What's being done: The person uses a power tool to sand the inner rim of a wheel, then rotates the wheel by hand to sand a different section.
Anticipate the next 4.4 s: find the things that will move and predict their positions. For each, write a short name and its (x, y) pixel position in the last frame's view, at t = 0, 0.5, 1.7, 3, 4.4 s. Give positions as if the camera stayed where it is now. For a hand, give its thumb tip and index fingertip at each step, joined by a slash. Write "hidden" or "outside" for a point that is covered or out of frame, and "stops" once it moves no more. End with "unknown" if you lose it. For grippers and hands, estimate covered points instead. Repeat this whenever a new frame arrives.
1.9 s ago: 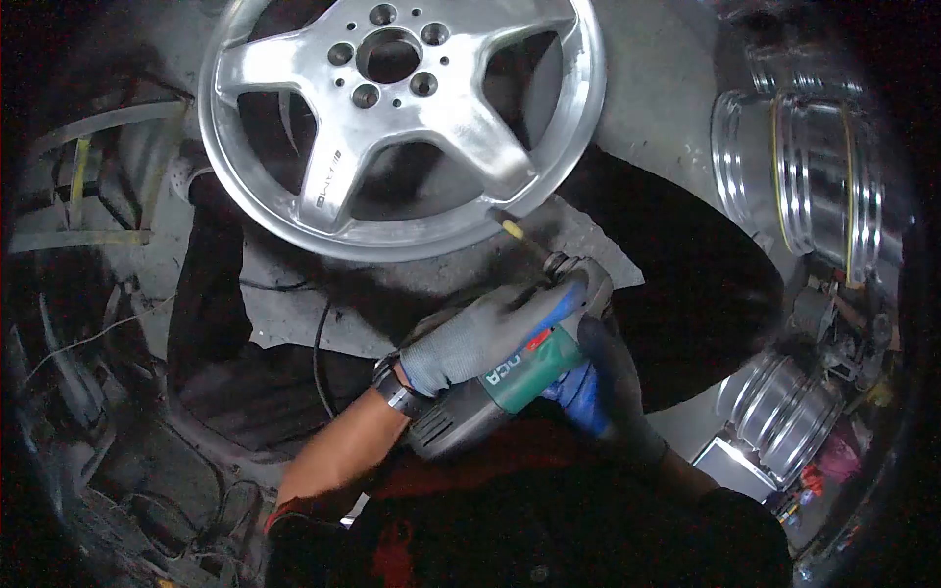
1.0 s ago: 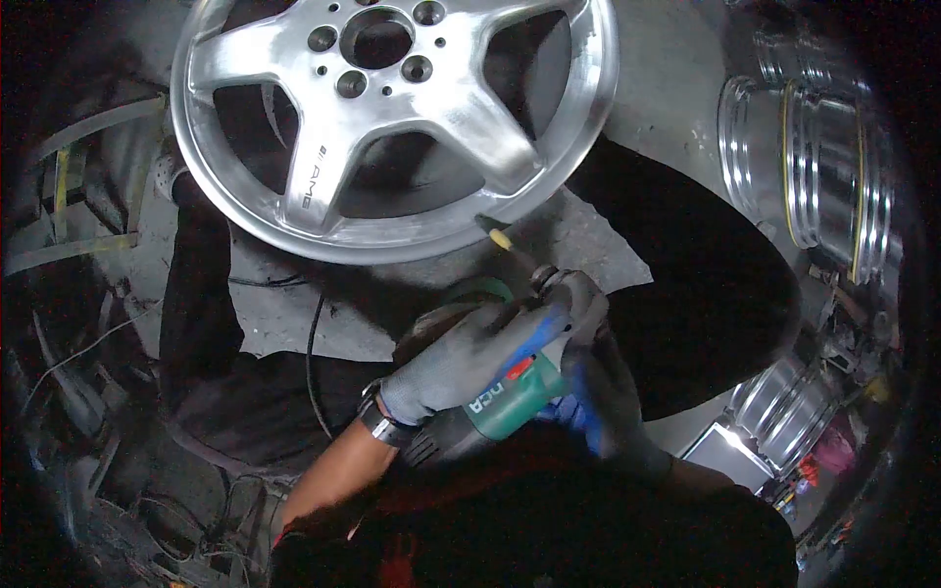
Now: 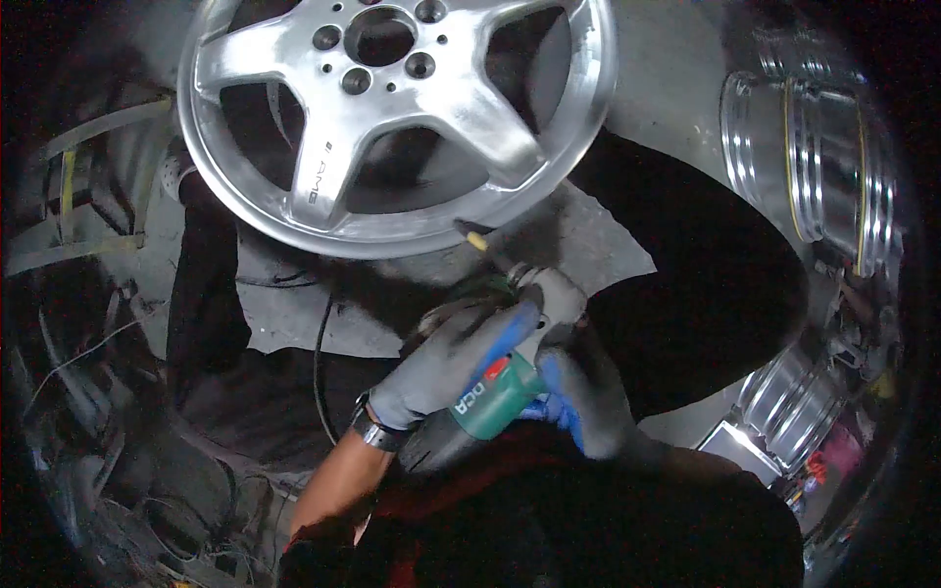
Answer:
green and grey angle grinder: (494, 390) (493, 390) (467, 388) (476, 385) (479, 383)
left hand: (493, 347)/(515, 304) (492, 348)/(513, 303) (476, 351)/(496, 297) (482, 347)/(504, 296) (484, 334)/(508, 287)
right hand: (537, 356)/(528, 339) (538, 351)/(524, 339) (511, 353)/(501, 337) (520, 351)/(515, 329) (524, 342)/(513, 321)

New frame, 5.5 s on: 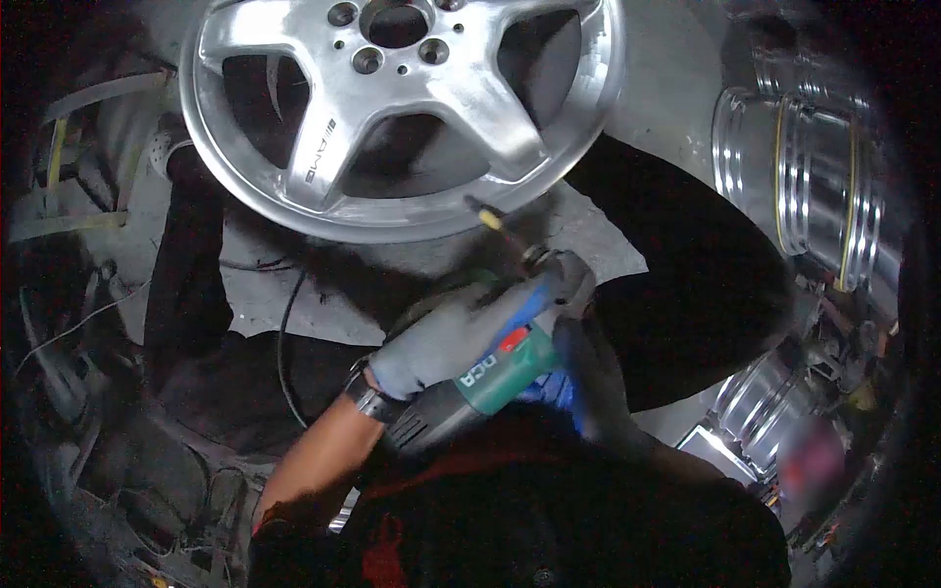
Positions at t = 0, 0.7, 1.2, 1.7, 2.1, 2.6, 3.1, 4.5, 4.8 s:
green and grey angle grinder: (506, 362) (492, 359) (507, 354) (513, 348) (487, 358) (488, 358) (488, 357) (477, 357) (476, 356)
left hand: (502, 324)/(529, 279) (488, 321)/(517, 277) (504, 313)/(525, 274) (512, 314)/(545, 266) (493, 314)/(517, 265) (493, 309)/(511, 277) (494, 324)/(521, 266) (475, 321)/(510, 270) (474, 320)/(506, 271)
right hand: (548, 327)/(539, 301) (534, 324)/(524, 295) (552, 318)/(539, 283) (561, 312)/(547, 281) (537, 320)/(523, 288) (533, 324)/(520, 306) (540, 318)/(516, 304) (526, 315)/(504, 289) (522, 315)/(502, 292)

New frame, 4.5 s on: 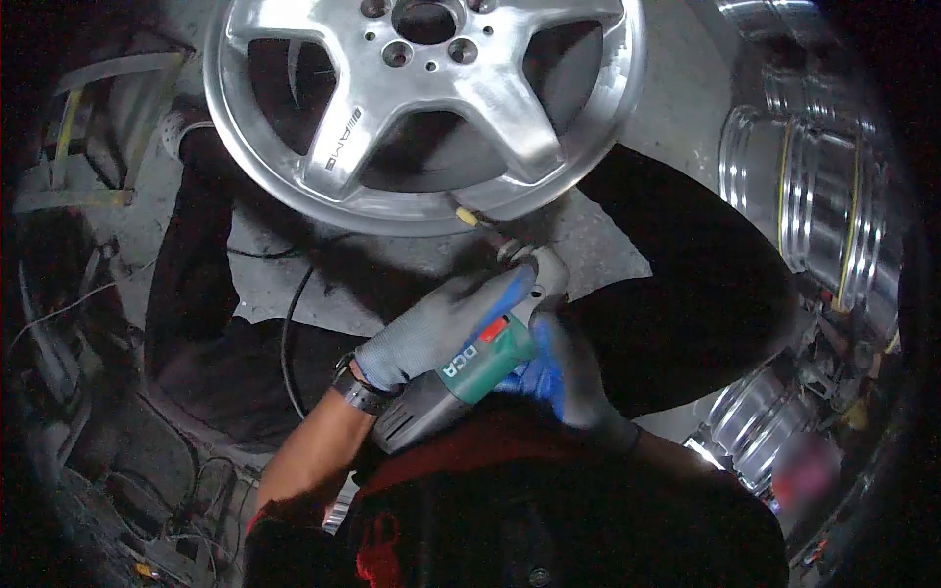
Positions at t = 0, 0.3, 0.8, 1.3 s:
left hand: (486, 318)/(523, 269) (485, 316)/(519, 270) (507, 315)/(542, 268) (490, 319)/(520, 266)
right hand: (538, 313)/(515, 288) (535, 313)/(514, 291) (558, 316)/(550, 285) (523, 321)/(510, 314)

